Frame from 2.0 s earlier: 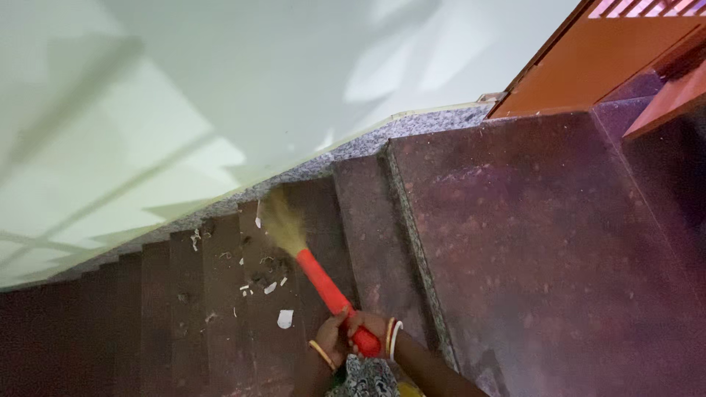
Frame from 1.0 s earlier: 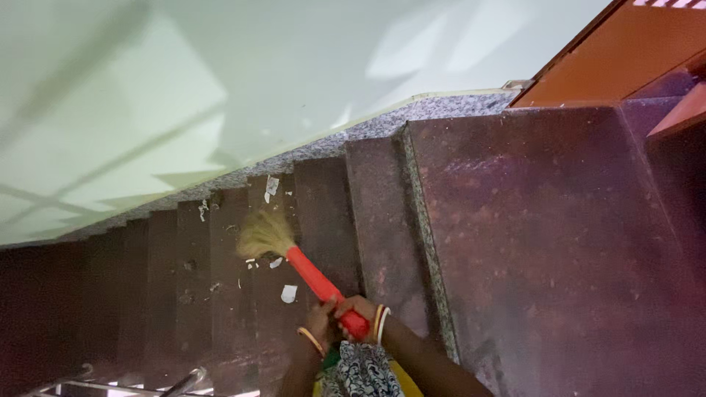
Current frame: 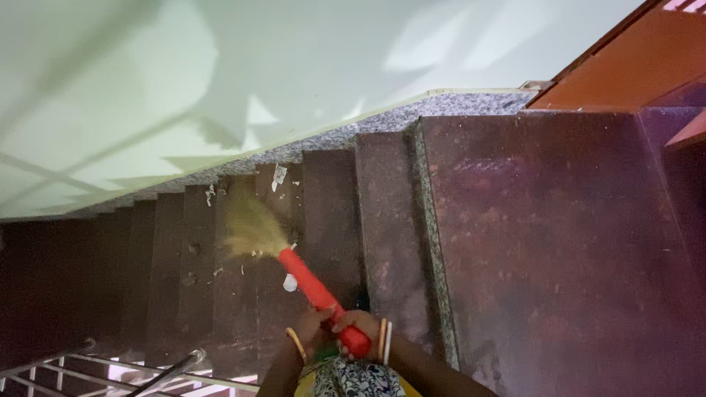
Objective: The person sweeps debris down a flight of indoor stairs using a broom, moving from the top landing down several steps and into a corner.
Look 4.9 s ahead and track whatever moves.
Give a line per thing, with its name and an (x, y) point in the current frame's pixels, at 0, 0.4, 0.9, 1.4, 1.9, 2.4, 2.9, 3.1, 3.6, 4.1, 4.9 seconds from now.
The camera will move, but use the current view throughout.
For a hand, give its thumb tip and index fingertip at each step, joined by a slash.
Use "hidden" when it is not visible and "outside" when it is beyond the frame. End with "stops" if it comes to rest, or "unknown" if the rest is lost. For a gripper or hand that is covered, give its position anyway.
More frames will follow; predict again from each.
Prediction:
grass broom with red handle: (293, 262) (362, 243) (327, 213) (349, 218) (355, 217) (320, 238) (304, 257) (332, 241) (316, 169) (325, 105) (275, 125)
left hand: (334, 301)/(343, 307) (369, 288)/(374, 286) (378, 262)/(376, 258) (366, 253)/(370, 251) (362, 261)/(362, 265) (350, 298)/(356, 298) (346, 303)/(349, 304) (354, 305)/(360, 304) (329, 202)/(336, 211) (358, 127)/(368, 145) (301, 145)/(313, 152)
right hand: (335, 326)/(336, 330) (361, 306)/(359, 309) (378, 284)/(373, 287) (364, 267)/(362, 274) (353, 270)/(349, 273) (355, 322)/(355, 309) (352, 325)/(351, 326) (352, 330)/(352, 324) (332, 216)/(332, 219) (364, 139)/(362, 150) (300, 154)/(301, 163)

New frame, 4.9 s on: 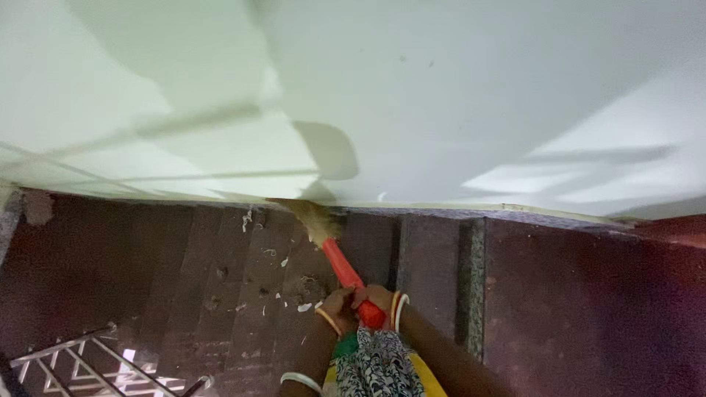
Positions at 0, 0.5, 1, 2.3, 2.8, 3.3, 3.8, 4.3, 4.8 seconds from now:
grass broom with red handle: (333, 251) (315, 256) (306, 247) (308, 181) (314, 184) (294, 194) (305, 205) (271, 246) (284, 330)
left hand: (357, 281)/(368, 289) (347, 280)/(357, 285) (345, 289)/(348, 295) (341, 192)/(351, 191) (341, 190)/(353, 190) (326, 205)/(338, 206) (334, 212)/(342, 206) (330, 250)/(336, 250) (318, 369)/(328, 368)
right hand: (355, 297)/(354, 304) (342, 299)/(341, 301) (349, 307)/(352, 306) (351, 194)/(349, 201) (347, 189)/(340, 196) (337, 207)/(337, 218) (342, 215)/(342, 227) (341, 262)/(344, 271) (319, 382)/(320, 383)

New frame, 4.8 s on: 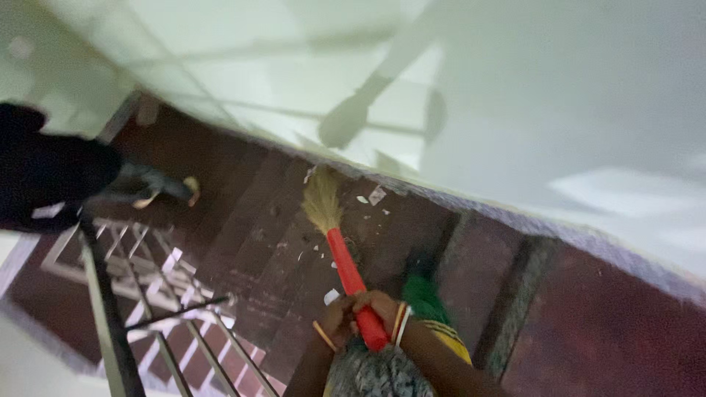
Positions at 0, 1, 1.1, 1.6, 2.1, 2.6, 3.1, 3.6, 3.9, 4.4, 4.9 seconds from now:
grass broom with red handle: (338, 247) (396, 296) (418, 311) (377, 332) (372, 379) (324, 317) (372, 273) (384, 214) (384, 216) (319, 183) (337, 259)
left hand: (356, 293)/(364, 297) (397, 364)/(398, 365) (399, 374)/(402, 378) (376, 376)/(379, 387) outside (328, 377)/(329, 377) (369, 308)/(374, 320) (411, 254)/(423, 261) (396, 240)/(407, 244) (368, 218)/(383, 214) (375, 219)/(380, 211)
right hand: (356, 300)/(356, 303) (391, 384)/(386, 386) (392, 396)/outside (355, 382)/(349, 385) outside outside (365, 322)/(360, 328) (415, 251)/(407, 268) (387, 238)/(380, 252) (364, 214)/(362, 216) (395, 215)/(389, 219)

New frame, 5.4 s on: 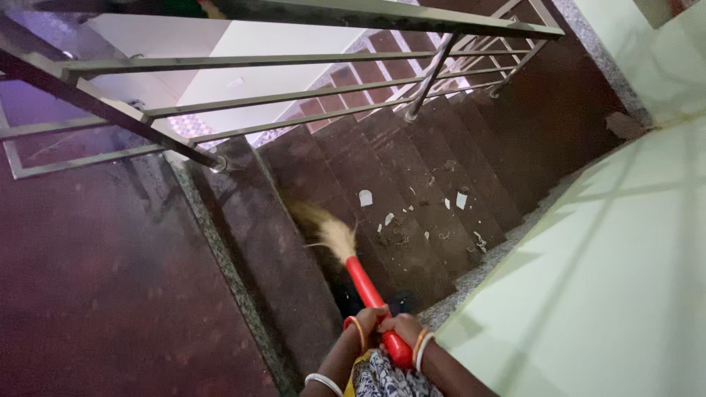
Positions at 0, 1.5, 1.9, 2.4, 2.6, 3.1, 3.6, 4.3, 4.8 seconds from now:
grass broom with red handle: (356, 270) (343, 271) (371, 238) (319, 215) (327, 188) (331, 201) (382, 180) (375, 171) (369, 166)
left hand: (391, 301)/(392, 316) (387, 303)/(390, 316) (388, 280)/(387, 277) (350, 247)/(350, 250) (343, 228)/(342, 226) (351, 243)/(349, 246) (392, 238)/(397, 240) (397, 207)/(400, 206) (386, 212)/(386, 208)
right hand: (378, 326)/(377, 330) (388, 325)/(389, 322) (390, 299)/(386, 286) (343, 267)/(344, 260) (332, 243)/(329, 238) (344, 257)/(341, 252) (396, 252)/(401, 236) (391, 215)/(396, 208) (383, 223)/(387, 209)

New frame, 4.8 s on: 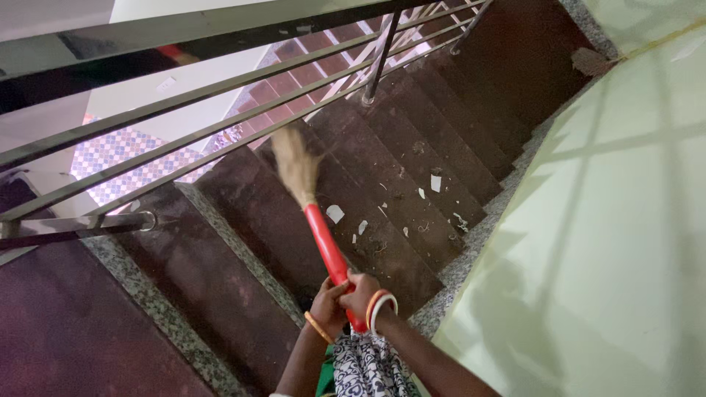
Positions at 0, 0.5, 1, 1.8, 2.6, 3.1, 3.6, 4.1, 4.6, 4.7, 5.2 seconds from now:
grass broom with red handle: (316, 221) (360, 224) (348, 253) (348, 254) (335, 232) (445, 264) (355, 233) (377, 221) (302, 176) (317, 174) (340, 206)
left hand: (345, 278)/(346, 268) (371, 273)/(360, 258) (381, 286)/(381, 288) (378, 284)/(380, 300) (374, 266)/(371, 279) (421, 294)/(421, 297) (372, 284)/(372, 285) (357, 273)/(362, 274) (291, 211)/(296, 221) (291, 213)/(297, 221) (333, 238)/(322, 251)
right hand: (344, 293)/(346, 270) (369, 279)/(362, 281) (385, 299)/(375, 303) (378, 294)/(370, 297) (385, 282)/(376, 281) (418, 307)/(414, 302) (371, 306)/(366, 309) (349, 289)/(346, 287) (278, 225)/(277, 229) (277, 228)/(277, 228) (314, 241)/(308, 244)

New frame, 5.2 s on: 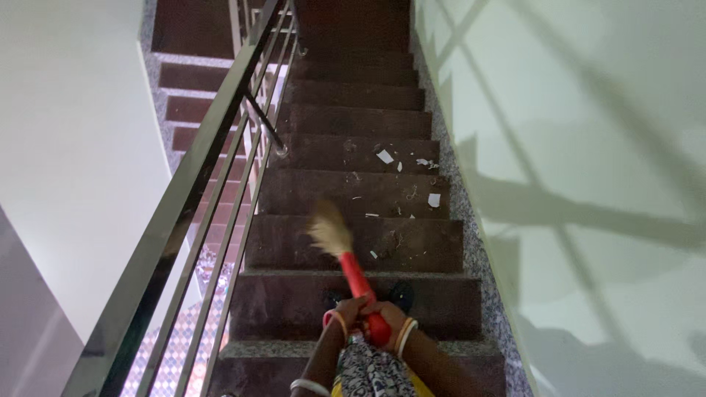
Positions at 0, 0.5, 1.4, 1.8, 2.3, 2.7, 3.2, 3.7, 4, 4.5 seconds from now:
grass broom with red handle: (350, 265) (398, 188) (382, 137) (413, 172) (414, 249) (407, 255) (418, 223) (418, 257) (420, 253) (422, 242)
left hand: (367, 289)/(368, 303) (379, 263)/(381, 265) (369, 164)/(374, 180) (381, 190)/(376, 204) (380, 246)/(371, 262) (381, 265)/(372, 269) (385, 242)/(384, 243) (381, 266)/(379, 266) (376, 267)/(378, 264) (386, 261)/(386, 261)
right hand: (359, 307)/(357, 312) (410, 255)/(400, 250) (382, 176)/(373, 179) (372, 194)/(367, 192) (360, 241)/(355, 241) (361, 252)/(358, 249) (361, 240)/(361, 236) (373, 260)/(373, 256) (359, 263)/(357, 260) (366, 255)/(365, 253)

